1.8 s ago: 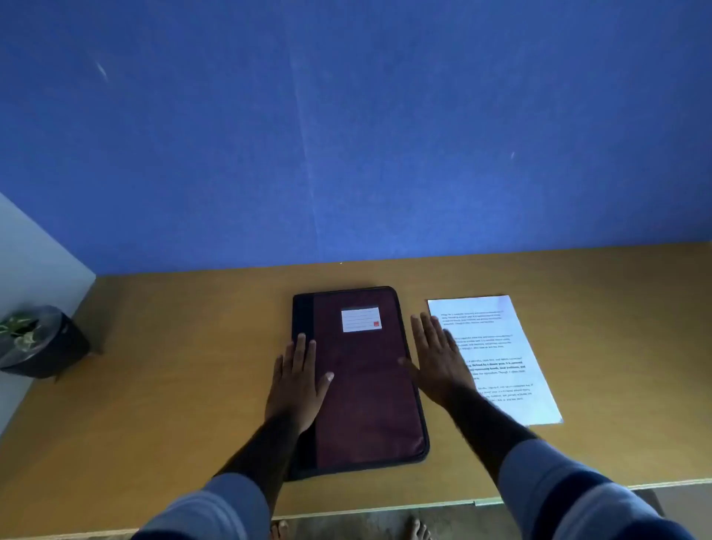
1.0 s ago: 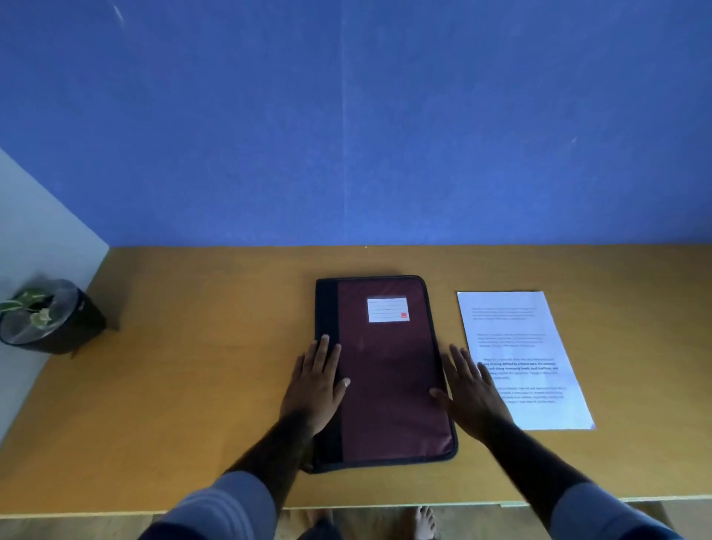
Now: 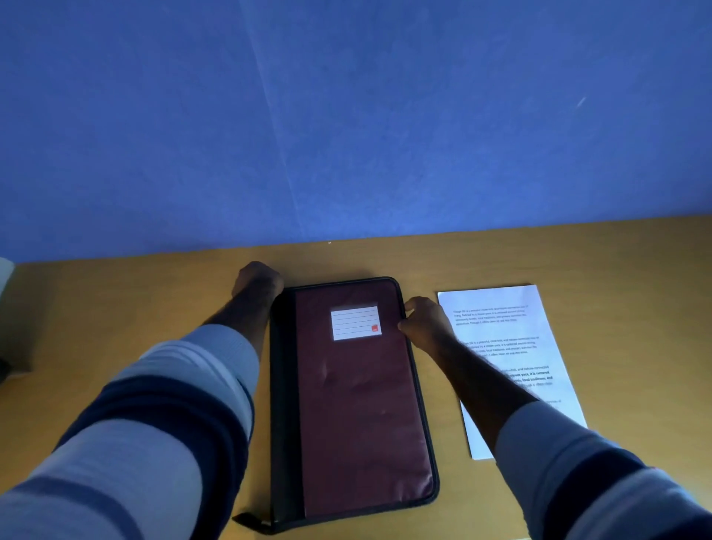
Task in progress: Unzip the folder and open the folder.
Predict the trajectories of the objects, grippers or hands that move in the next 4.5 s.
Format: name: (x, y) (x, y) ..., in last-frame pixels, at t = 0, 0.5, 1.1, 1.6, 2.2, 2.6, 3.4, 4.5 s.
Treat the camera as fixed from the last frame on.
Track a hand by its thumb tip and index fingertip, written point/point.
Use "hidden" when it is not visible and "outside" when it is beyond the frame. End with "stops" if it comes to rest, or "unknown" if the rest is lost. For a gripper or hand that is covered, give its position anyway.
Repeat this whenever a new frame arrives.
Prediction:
maroon zip folder: (349, 397) (349, 397) (350, 392) (346, 393) (347, 394) (344, 393) (348, 396) (346, 383)
left hand: (271, 288)/(264, 292) (288, 278)/(260, 276) (380, 272)/(377, 273) (393, 286)/(388, 284) (390, 280)/(402, 282) (391, 280)/(397, 280) (405, 288)/(404, 278) (416, 392)/(427, 400)
right hand: (406, 327)/(405, 319) (412, 327)/(408, 315) (413, 326)/(409, 314) (436, 298)/(421, 295) (413, 291)/(404, 295) (416, 304)/(410, 306) (438, 405)/(430, 404) (453, 478)/(447, 475)

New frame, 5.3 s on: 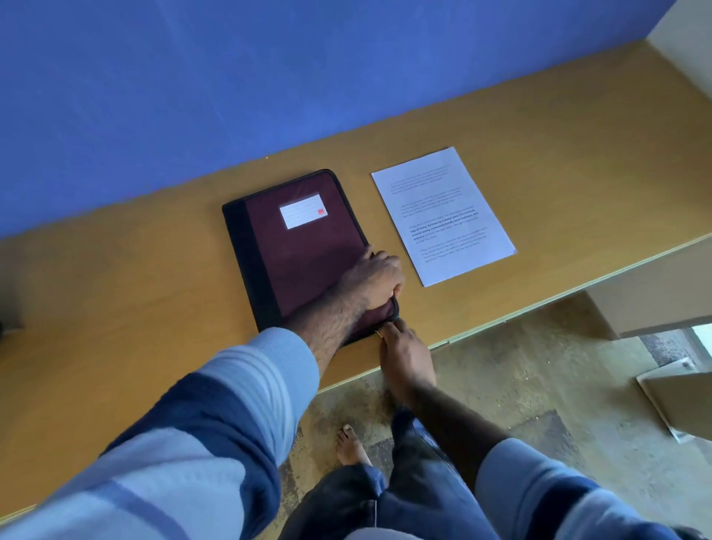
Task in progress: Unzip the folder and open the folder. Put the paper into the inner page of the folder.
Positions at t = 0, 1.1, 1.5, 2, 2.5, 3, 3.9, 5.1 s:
maroon zip folder: (308, 258) (311, 264) (310, 262) (311, 264) (305, 266) (243, 293) (242, 298) (242, 305)
left hand: (389, 289)/(395, 290) (374, 339)/(369, 342) (333, 358)/(329, 358) (260, 394)/(256, 397) (245, 370)/(231, 365) (183, 252)/(198, 237) (104, 330)/(56, 313) (248, 333)/(219, 309)
right hand: (387, 339)/(386, 343) (393, 304)/(402, 313) (395, 302)/(401, 309) (396, 304)/(401, 308) (390, 299)/(395, 307) (224, 325)/(224, 334) (340, 297)/(353, 261) (351, 317)/(349, 284)

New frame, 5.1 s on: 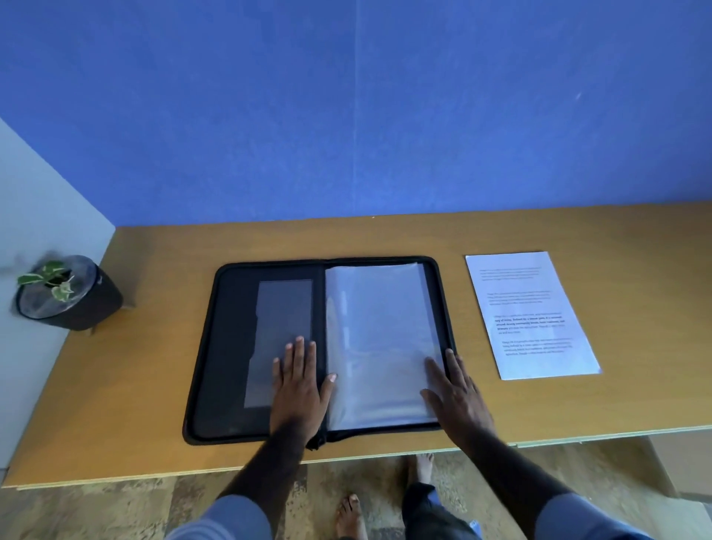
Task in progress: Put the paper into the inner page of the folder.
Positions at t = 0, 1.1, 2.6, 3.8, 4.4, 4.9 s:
white printed paper sheets: (527, 313) (527, 313) (555, 274) (579, 273) (574, 271) (569, 273)
left hand: (331, 374)/(307, 342) (509, 354)/(495, 303) (530, 266)/(524, 267) (566, 258)/(569, 246) (553, 265)/(562, 252) (547, 266)/(555, 255)
right hand: (426, 388)/(430, 354) (560, 289)/(556, 262) (603, 281)/(589, 272) (616, 283)/(601, 273) (611, 290)/(596, 275) (605, 289)/(594, 275)

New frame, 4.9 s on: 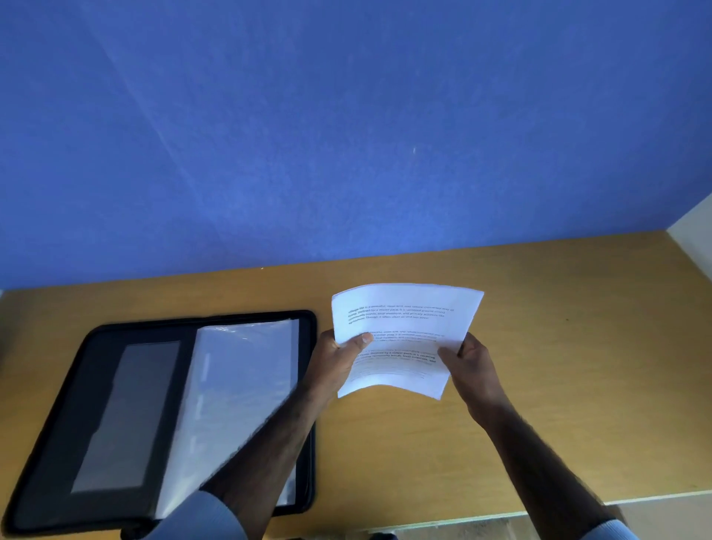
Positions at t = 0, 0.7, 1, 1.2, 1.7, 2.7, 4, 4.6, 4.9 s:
white printed paper sheets: (403, 338) (291, 301) (279, 262) (258, 249) (188, 233) (202, 272) (224, 288) (229, 293) (238, 339)
left hand: (368, 335)/(374, 323) (222, 322)/(224, 317) (221, 342)/(225, 327) (218, 342)/(219, 339) (218, 334)/(223, 332) (238, 322)/(242, 322) (259, 300)/(262, 304) (238, 323)/(244, 325) (236, 321)/(242, 323)
right hand: (443, 354)/(431, 339) (339, 311)/(341, 319) (325, 269)/(326, 273) (306, 257)/(308, 262) (251, 231)/(248, 234) (254, 271)/(252, 269) (271, 297)/(270, 294) (266, 276)/(266, 276) (275, 316)/(277, 315)

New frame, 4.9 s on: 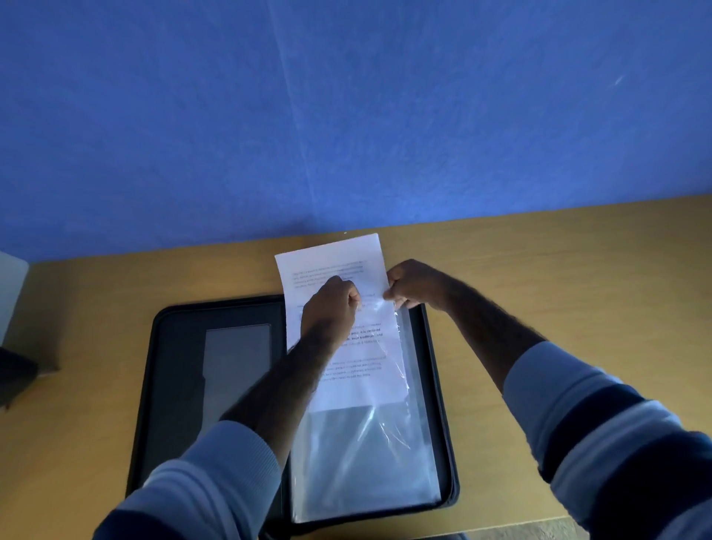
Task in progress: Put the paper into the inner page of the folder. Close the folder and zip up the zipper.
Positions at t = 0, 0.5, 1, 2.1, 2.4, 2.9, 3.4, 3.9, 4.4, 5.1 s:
white printed paper sheets: (344, 323) (346, 328) (348, 358) (356, 391) (358, 397) (360, 404) (355, 418) stops
left hand: (346, 304)/(354, 307) (349, 298)/(357, 301) (350, 296)/(355, 301) (365, 309)/(364, 294) (361, 312)/(359, 304) (349, 325)/(334, 285) (337, 373)/(313, 339) (328, 386)/(309, 349) (305, 441)/(287, 395) (166, 469)/(144, 443)
right hand: (389, 297)/(387, 294) (374, 241)/(362, 228) (380, 271)/(364, 270) (400, 315)/(397, 312) (402, 316)/(403, 314) (410, 321)/(414, 319) (359, 357)/(376, 317) (386, 389)/(407, 352) (397, 444)/(412, 398) (404, 440)/(424, 396)

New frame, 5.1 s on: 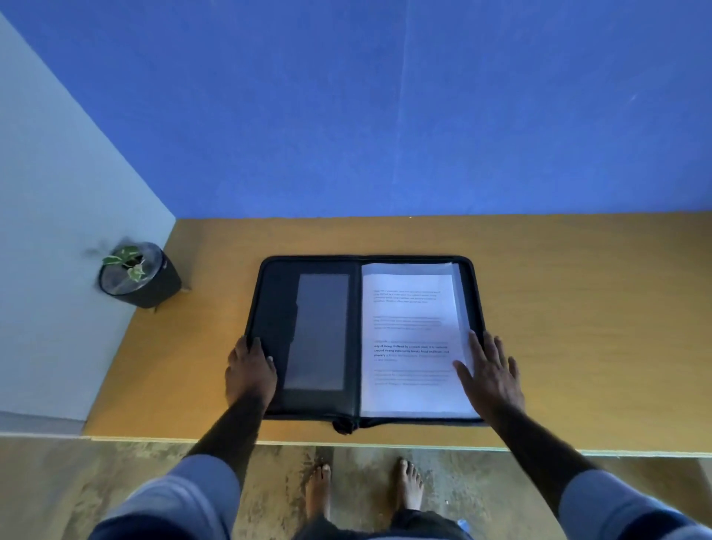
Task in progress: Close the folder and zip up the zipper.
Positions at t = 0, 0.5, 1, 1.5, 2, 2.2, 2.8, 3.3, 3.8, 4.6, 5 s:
maroon zip folder: (359, 337) (355, 335) (331, 333) (356, 338) (415, 325) (427, 328) (430, 337) (432, 323) (429, 318) stops
left hand: (267, 359)/(252, 340) (240, 342)/(236, 344) (230, 291)/(252, 291) (342, 316)/(346, 280) (384, 337)/(370, 308) (393, 341)/(376, 311) (401, 346)/(374, 310) (396, 330)/(375, 302) (390, 335)/(379, 308) (351, 410)/(360, 392) (354, 406)/(350, 400)
right hand: (455, 361)/(473, 332) (353, 349)/(374, 323) (264, 304)/(293, 281) (339, 276)/(337, 240) (450, 289)/(449, 253) (477, 305)/(478, 276) (480, 336)/(486, 323) (482, 305)/(485, 298) (478, 305)/(476, 297) (447, 384)/(447, 376) (364, 417)/(373, 413)

